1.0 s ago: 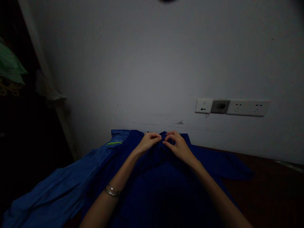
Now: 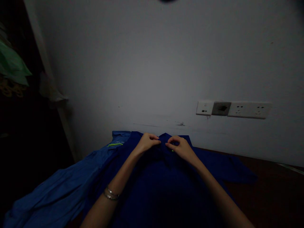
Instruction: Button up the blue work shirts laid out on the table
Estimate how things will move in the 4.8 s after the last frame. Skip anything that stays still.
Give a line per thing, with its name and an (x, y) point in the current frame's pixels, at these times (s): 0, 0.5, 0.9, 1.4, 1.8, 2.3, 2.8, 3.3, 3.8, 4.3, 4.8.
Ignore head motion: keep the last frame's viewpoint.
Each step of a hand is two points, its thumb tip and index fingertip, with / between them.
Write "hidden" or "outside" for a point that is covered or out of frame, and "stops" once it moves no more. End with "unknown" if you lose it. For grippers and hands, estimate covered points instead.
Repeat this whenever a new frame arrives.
left hand: (161, 142)/(160, 143) (161, 144)/(161, 145) (164, 146)/(162, 146) (165, 143)/(164, 143) (164, 145)/(163, 147) (162, 144)/(160, 145) (161, 144)/(161, 142) (161, 143)/(162, 142) (165, 142)/(167, 142) (167, 146)/(168, 146) (164, 141)/(165, 137)
right hand: (167, 143)/(168, 145) (167, 143)/(167, 143) (167, 143)/(167, 144) (167, 141)/(166, 142) (168, 143)/(167, 144) (166, 140)/(166, 142) (166, 142)/(166, 143) (166, 141)/(166, 137) (168, 139)/(168, 138) stops

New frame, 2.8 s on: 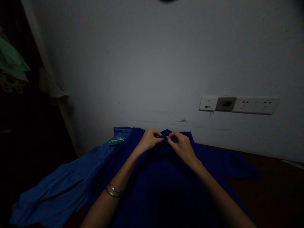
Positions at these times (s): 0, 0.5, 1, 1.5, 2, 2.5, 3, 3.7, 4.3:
left hand: (163, 139)/(163, 138) (163, 138)/(164, 138) (167, 138)/(169, 138) (169, 142)/(170, 142) (166, 137)/(168, 133) (166, 138)/(166, 136) (165, 138)/(166, 137) (166, 136)/(167, 134) (166, 139)/(168, 138)
right hand: (169, 138)/(168, 138) (169, 137)/(168, 132) (170, 135)/(170, 134) (170, 135)/(171, 135) (171, 136)/(170, 136) (169, 137)/(168, 136) (169, 136)/(167, 135) (170, 135)/(169, 137) (170, 139)/(167, 138)

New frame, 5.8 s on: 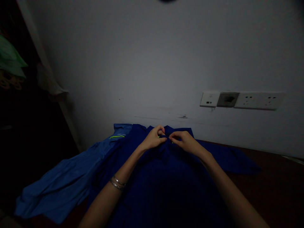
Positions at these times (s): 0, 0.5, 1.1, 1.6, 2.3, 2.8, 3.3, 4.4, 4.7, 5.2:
left hand: (166, 140)/(165, 134) (168, 143)/(168, 138) (171, 142)/(170, 143) (168, 139)/(169, 141) (169, 140)/(170, 139) (169, 141)/(171, 141) (169, 141)/(168, 140) (166, 136)/(167, 135) (167, 139)/(168, 138) (170, 141)/(171, 141)
right hand: (171, 139)/(169, 141) (172, 143)/(171, 143) (172, 141)/(171, 141) (170, 139)/(171, 140) (171, 137)/(171, 138) (170, 138)/(170, 138) (171, 137)/(171, 138) (170, 133)/(170, 131) (170, 138)/(171, 136) (172, 137)/(173, 142)

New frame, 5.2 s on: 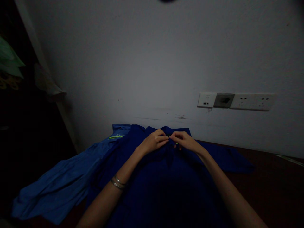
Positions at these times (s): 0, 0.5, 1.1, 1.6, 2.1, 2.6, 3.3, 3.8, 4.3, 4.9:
dark blue work shirt with reflective stripes: (162, 176) (163, 176) (162, 177) (162, 177) (163, 177) (162, 177) (162, 179) (159, 181) (159, 182) (156, 178)
left hand: (168, 141)/(169, 141) (169, 142)/(171, 137) (169, 144)/(170, 141) (166, 141)/(168, 141) (165, 138)/(164, 141) (157, 134)/(160, 132) (151, 126)/(152, 125) (94, 115)/(95, 116) unknown
right hand: (170, 137)/(171, 142) (169, 134)/(172, 141) (168, 137)/(170, 144) (168, 136)/(171, 143) (168, 136)/(172, 142) (178, 127)/(181, 133) (177, 128)/(178, 135) (177, 131)/(179, 137) (177, 132)/(179, 138) (173, 139)/(174, 144)

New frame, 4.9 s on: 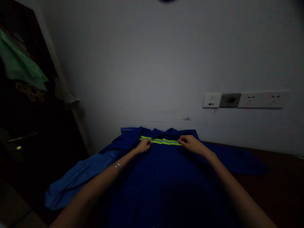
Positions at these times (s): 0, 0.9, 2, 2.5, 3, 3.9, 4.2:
left hand: (148, 145)/(152, 145) (162, 142)/(163, 141) (162, 143)/(162, 138) (162, 142)/(161, 138) (162, 142)/(159, 139) (163, 144)/(161, 147) (164, 145)/(163, 145)
right hand: (178, 140)/(180, 145) (169, 143)/(166, 143) (165, 144)/(165, 144) stops

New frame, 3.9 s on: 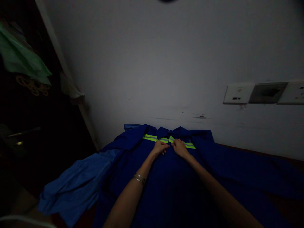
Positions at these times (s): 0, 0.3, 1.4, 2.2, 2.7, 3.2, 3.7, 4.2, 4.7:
left hand: (170, 146)/(168, 149) (171, 146)/(170, 147) (172, 146)/(170, 147) (171, 146)/(170, 146) (170, 145)/(169, 145) (169, 144)/(170, 142) (169, 144)/(171, 142) stops

